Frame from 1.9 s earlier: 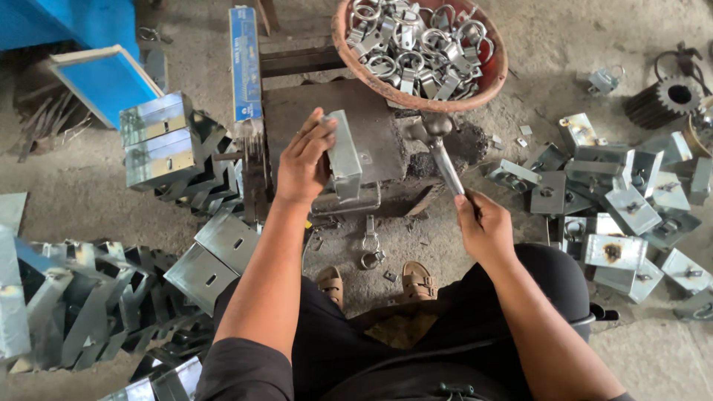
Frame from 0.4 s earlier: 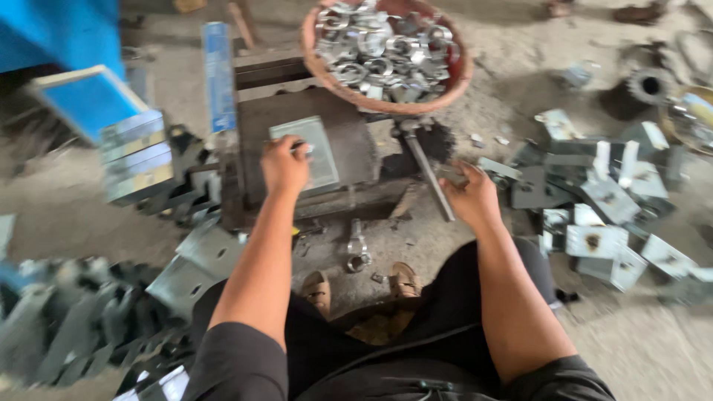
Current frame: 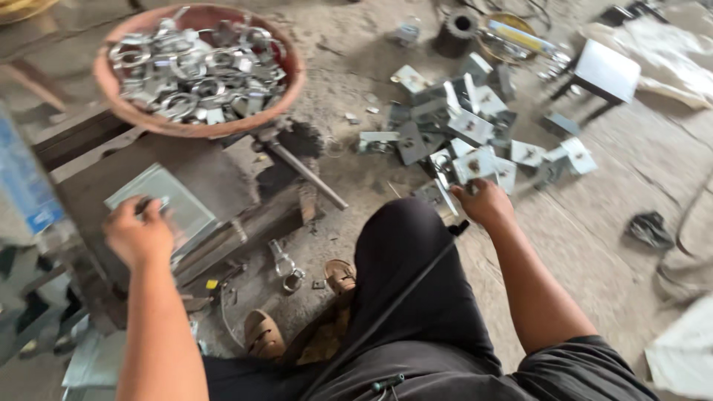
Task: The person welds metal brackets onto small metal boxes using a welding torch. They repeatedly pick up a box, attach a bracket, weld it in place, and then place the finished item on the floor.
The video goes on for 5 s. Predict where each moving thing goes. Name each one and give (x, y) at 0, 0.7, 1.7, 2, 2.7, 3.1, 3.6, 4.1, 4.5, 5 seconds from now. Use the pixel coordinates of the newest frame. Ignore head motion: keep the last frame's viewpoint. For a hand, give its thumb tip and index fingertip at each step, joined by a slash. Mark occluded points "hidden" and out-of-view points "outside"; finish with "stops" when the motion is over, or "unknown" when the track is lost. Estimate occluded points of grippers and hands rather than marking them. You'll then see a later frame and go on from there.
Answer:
black welding electrode holder with cable: (459, 226) (457, 174) (283, 220) (280, 219) (278, 221) (279, 222) (281, 219) (279, 220) (277, 222) (284, 210)
small square metal washer: (158, 205) (144, 210) stops
left hand: (156, 199)/(147, 198) (147, 200)/(133, 201) (145, 204)/(137, 201) (145, 204)/(138, 201) (144, 205)/(139, 201) (141, 212)/(138, 205) (141, 206)/(137, 203) (142, 208)/(137, 208) (140, 212)/(137, 211) (120, 211)/(117, 211)
right hand: (451, 188)/(468, 184) (469, 155)/(461, 152) (275, 241)/(280, 203) (274, 241)/(279, 209) (272, 243)/(278, 211) (273, 245)/(280, 214) (273, 241)/(282, 210) (273, 242)/(277, 212) (270, 244)/(277, 215) (275, 226)/(284, 195)

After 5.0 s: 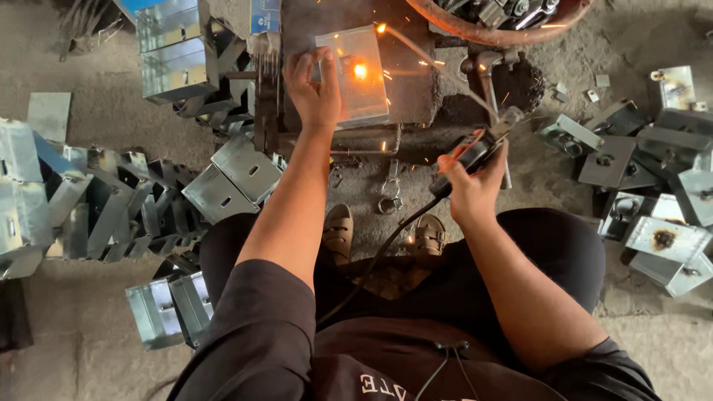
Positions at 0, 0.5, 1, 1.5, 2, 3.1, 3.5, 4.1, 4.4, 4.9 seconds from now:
slotted galvanized metal box: (352, 76) (352, 76) (358, 65) (380, 60) (369, 85) (368, 87) (369, 85) stops
black welding electrode holder with cable: (477, 153) (504, 145) (540, 149) (534, 146) (496, 158) (483, 160) (483, 161) (487, 161) (494, 159) (398, 211)
left hand: (330, 52)/(327, 50) (401, 114)/(331, 88) (303, 113)/(351, 97) (332, 104)/(389, 108) (331, 131)/(315, 53) (331, 132)/(316, 59) (330, 132)/(315, 58) (332, 130)/(317, 58) (346, 129)/(328, 56) (402, 252)/(403, 218)
right hand: (446, 160)/(478, 134) (485, 136)/(512, 120) (533, 137)/(554, 120) (534, 134)/(551, 128) (479, 152)/(499, 133) (464, 159)/(481, 138) (465, 159)/(482, 139) (467, 161)/(486, 139) (483, 150)/(500, 132) (382, 223)/(397, 190)

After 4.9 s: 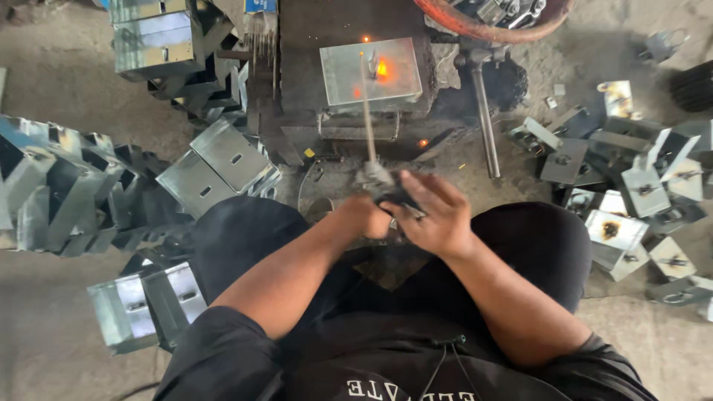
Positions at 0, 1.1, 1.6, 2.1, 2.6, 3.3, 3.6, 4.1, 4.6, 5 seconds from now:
slotted galvanized metal box: (371, 72) (371, 72) (371, 72) (371, 72) (371, 72) (370, 73) (380, 69) (605, 125) outside hidden
black welding electrode holder with cable: (396, 195) (365, 174) (368, 174) (375, 177) (376, 174) (611, 247) (586, 286) (601, 282) stops
left hand: (394, 237)/(393, 205) (393, 240)/(396, 218) (392, 243)/(391, 220) (394, 244)/(393, 220) (390, 237)/(393, 218) (336, 123)/(333, 33) (350, 107)/(352, 23) (661, 161)/(699, 84) (417, 190)/(417, 156) (246, 198)/(230, 188)
right hand: (388, 202)/(406, 169) (362, 189)/(366, 158) (363, 189)/(367, 157) (365, 188)/(371, 156) (367, 186)/(376, 154) (641, 249)/(613, 240) (598, 278)/(565, 289) (611, 300)/(598, 315) (684, 297)/(665, 305) (636, 169)/(637, 179)

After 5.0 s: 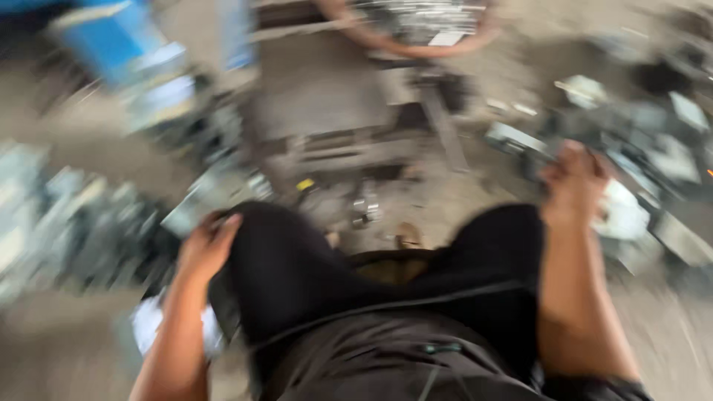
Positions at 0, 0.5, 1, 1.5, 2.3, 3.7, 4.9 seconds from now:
steel ball-peen hammer: (442, 120) (442, 120) (442, 120) (442, 120) (442, 120) (442, 120) (531, 122)
slotted galvanized metal box: hidden (188, 328) (176, 284) (304, 155) (335, 133) (336, 112) (330, 132)
shiny metal ring bracket: hidden hidden hidden hidden hidden (375, 129) (329, 109)
left hand: (232, 222)/(220, 218) (196, 301)/(182, 314) (147, 289)/(154, 289) (267, 141)/(280, 152) (297, 156)/(318, 155) (365, 96)/(368, 112) (325, 88)/(320, 92)

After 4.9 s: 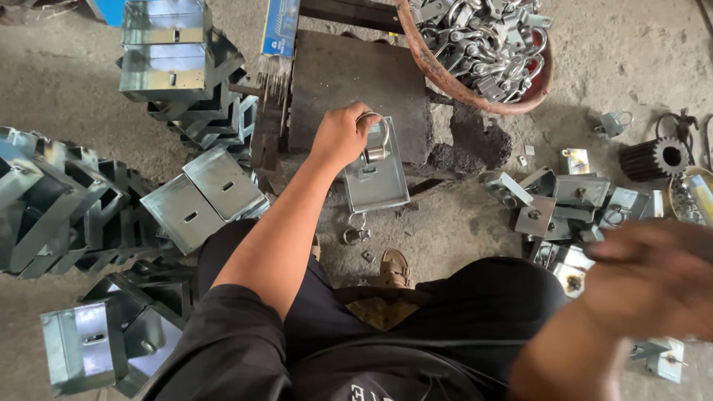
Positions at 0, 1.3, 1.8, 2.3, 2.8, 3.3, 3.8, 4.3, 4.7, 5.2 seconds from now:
steel ball-peen hammer: (629, 254) (427, 189) (485, 161) (492, 168) stops
black welding electrode holder with cable: (574, 338) (574, 338) (574, 338) (574, 338) (561, 330) (621, 250) (476, 197) (465, 196) stops
slotted galvanized metal box: (373, 167) (376, 158) (378, 122) stops
left hand: (377, 117)/(368, 118) (361, 124)/(354, 118) (375, 156)/(373, 150) (372, 118)/(373, 105) (373, 109)/(368, 98) (367, 99)/(370, 94) stops
right hand: (682, 283)/(640, 237) (429, 216)/(436, 206) (478, 197)/(484, 176) (495, 203)/(514, 185) (572, 323)/(536, 321) (640, 245)/(622, 234) (436, 204)/(466, 181) (427, 205)/(455, 189) stops

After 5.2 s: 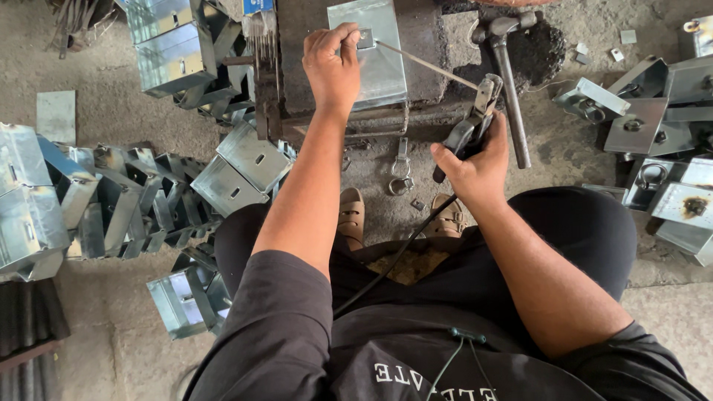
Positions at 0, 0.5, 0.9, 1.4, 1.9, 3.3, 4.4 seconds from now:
black welding electrode holder with cable: (469, 126) (467, 128) (468, 123) (471, 120) (467, 116) (551, 124) (579, 131)
slotted galvanized metal box: (368, 53) (368, 53) (368, 53) (368, 53) (368, 53) (368, 53) (382, 65)
left hand: (356, 36)/(354, 28) (349, 38)/(353, 27) (349, 36)/(352, 27) (354, 32)/(352, 27) (355, 37)/(352, 29) (417, 91)/(342, 65) (356, 108)/(341, 32)
right hand: (436, 145)/(469, 115) (435, 145)/(465, 119) (435, 146)/(463, 122) (435, 140)/(472, 106) (435, 140)/(466, 111) (510, 101)/(543, 71) (538, 100)/(572, 68)

